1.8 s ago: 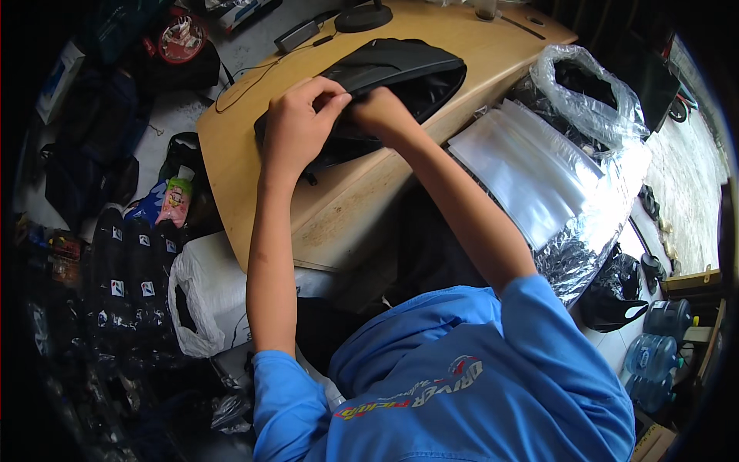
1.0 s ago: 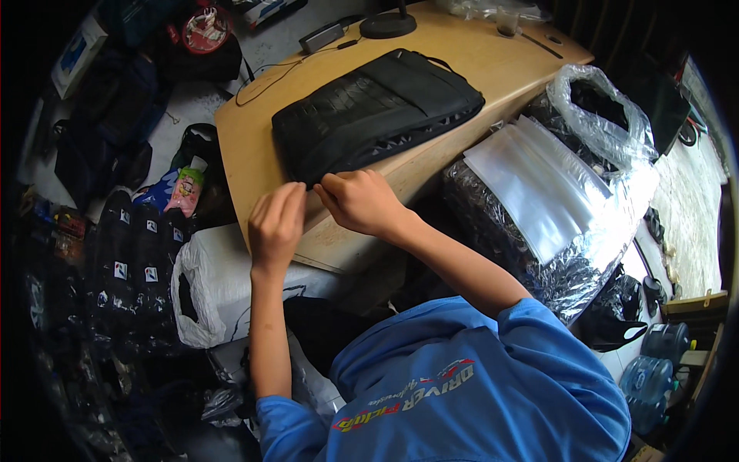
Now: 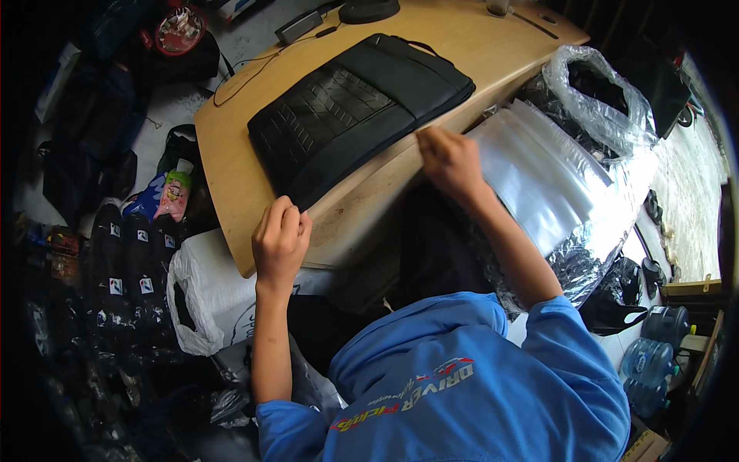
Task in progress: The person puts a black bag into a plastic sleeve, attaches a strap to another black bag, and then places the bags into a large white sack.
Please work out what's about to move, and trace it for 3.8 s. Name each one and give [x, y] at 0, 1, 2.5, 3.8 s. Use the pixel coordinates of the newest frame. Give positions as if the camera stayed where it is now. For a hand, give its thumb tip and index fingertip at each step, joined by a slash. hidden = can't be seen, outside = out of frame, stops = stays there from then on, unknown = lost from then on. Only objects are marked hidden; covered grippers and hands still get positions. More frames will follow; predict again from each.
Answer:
left hand: [298, 213]/[294, 214] [412, 151]/[415, 129] [427, 132]/[433, 122] [418, 136]/[430, 127]
right hand: [416, 136]/[427, 141] [453, 120]/[455, 116] [445, 118]/[443, 120] [440, 142]/[450, 134]

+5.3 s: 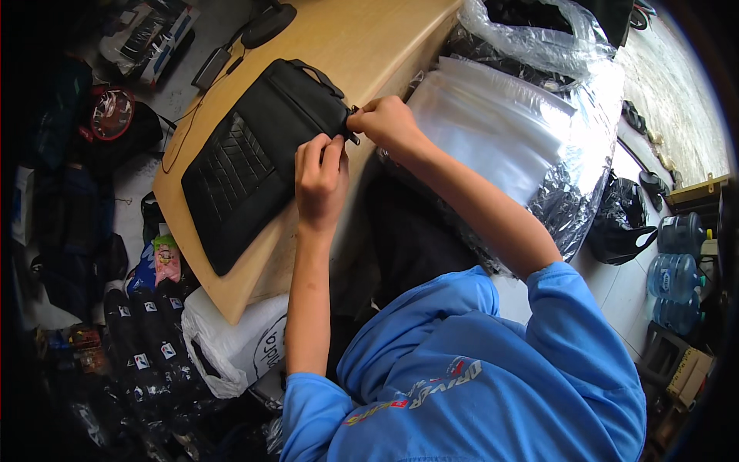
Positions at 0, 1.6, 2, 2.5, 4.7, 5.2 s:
left hand: [339, 144]/[341, 135] [338, 142]/[340, 128] [341, 141]/[342, 127] [339, 146]/[339, 128] [455, 185]/[465, 172] [465, 165]/[468, 159]
right hand: [353, 120]/[360, 125] [362, 110]/[358, 96] [369, 125]/[370, 116] [363, 132]/[369, 127] [511, 83]/[512, 72] [487, 175]/[488, 169]

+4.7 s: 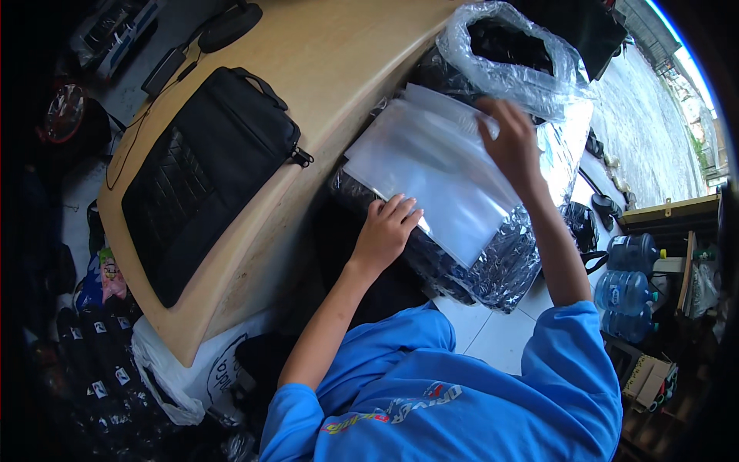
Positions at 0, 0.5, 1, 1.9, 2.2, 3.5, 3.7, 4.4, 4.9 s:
clear plastic sleeve: [436, 173] [440, 168] [440, 168] [449, 168] [461, 171] [455, 87] [454, 76] [185, 269] [158, 232]
left hand: [407, 220]/[419, 209] [420, 203]/[424, 197] [426, 176]/[414, 162] [440, 179]/[434, 174] [417, 199]/[407, 189] [404, 190]/[379, 182] [375, 198]/[367, 194] [138, 409]/[138, 361] [99, 260]/[89, 244]
right hand: [481, 121]/[485, 110] [442, 214]/[444, 207] [454, 181]/[460, 179] [468, 182]/[461, 164] [516, 130]/[505, 111] unknown

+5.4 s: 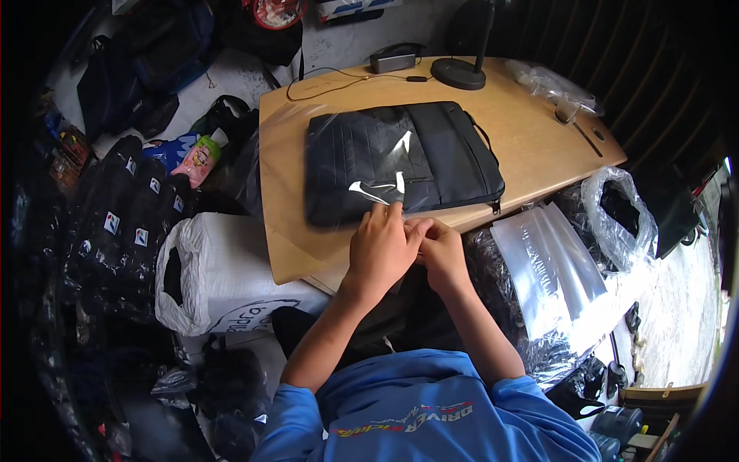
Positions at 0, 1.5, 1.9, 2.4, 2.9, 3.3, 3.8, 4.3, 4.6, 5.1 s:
black bag with chevron panel: [402, 162] [551, 233] [538, 289] [497, 266] [485, 255] [493, 248] [494, 245] [491, 244] [490, 242] [489, 254]
clear plastic sleeve: [335, 179] [352, 179] [354, 179] [359, 169] [356, 160] [357, 158] [360, 162] [360, 158] [370, 156] [357, 158]
left hand: [423, 218]/[399, 208] [414, 185]/[413, 180] [425, 187]/[425, 184] [434, 186]/[444, 178] [404, 203]/[415, 189] [396, 208]/[408, 196] [399, 208]/[407, 190] [391, 213]/[401, 193] [401, 209]/[416, 191] [491, 134]/[479, 134]
right hand: [408, 227]/[405, 223] [626, 275]/[616, 271] [635, 306]/[631, 314] [579, 284]/[570, 282] [555, 301]/[540, 287] [564, 292]/[550, 284] [570, 281]/[560, 277] [561, 283]/[549, 277] [545, 294]/[534, 282] [532, 308]/[537, 288]

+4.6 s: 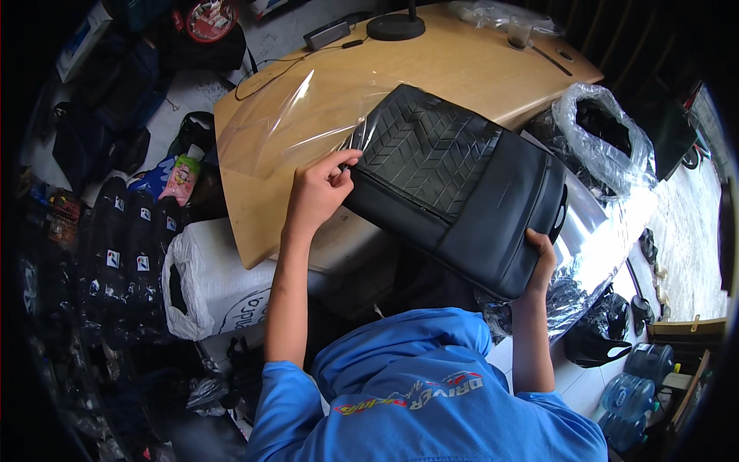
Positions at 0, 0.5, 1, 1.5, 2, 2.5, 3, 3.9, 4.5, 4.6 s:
black bag with chevron panel: [456, 185] [458, 197] [442, 183] [439, 177] [429, 176] [427, 181] [447, 172] [447, 153] [426, 152] [428, 153]
clear plastic sleeve: [309, 129] [307, 134] [311, 130] [314, 124] [330, 111] [327, 122] [332, 115] [351, 104] [332, 103] [334, 105]
left hand: [346, 171]/[355, 149] [433, 74]/[423, 78] [444, 80]/[428, 89] [285, 179]/[299, 184] [339, 153]/[344, 152] [353, 176]/[358, 177] [374, 91]/[366, 101] [276, 123]/[251, 125] [347, 132]/[361, 132] [350, 131]/[366, 130]
right hand: [530, 231]/[516, 220] [518, 248]/[523, 225] [516, 227]/[516, 207] [520, 224]/[506, 213] [498, 232]/[485, 222] [484, 236]/[481, 216] [502, 234]/[498, 210] [515, 197]/[495, 188] [482, 196]/[467, 187] [485, 192]/[471, 184]

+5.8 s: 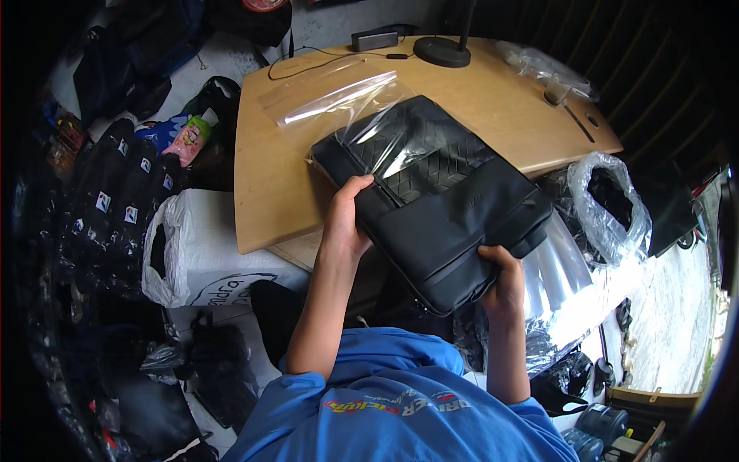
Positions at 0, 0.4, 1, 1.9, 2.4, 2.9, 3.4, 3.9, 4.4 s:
black bag with chevron panel: [433, 199] [457, 198] [454, 184] [418, 195] [403, 191] [399, 194] stops
clear plastic sleeve: [358, 121] [384, 114] [361, 135] [362, 130] [354, 137] [348, 137] [348, 136] [353, 132] [340, 136]
left hand: [368, 171]/[377, 176] [351, 133]/[335, 114] [489, 87]/[464, 91] [351, 165]/[353, 160] [352, 175]/[354, 170] [374, 202]/[353, 179] [360, 206]/[352, 194] [336, 207]/[336, 202] [341, 218]/[347, 207]
right hand: [484, 248]/[479, 228] [508, 250]/[502, 233] [515, 225]/[503, 205] [461, 239]/[450, 222] [462, 227]/[452, 210] [439, 239]/[432, 220] [431, 239]/[426, 223] [420, 240]/[416, 226] [426, 221]/[419, 211]

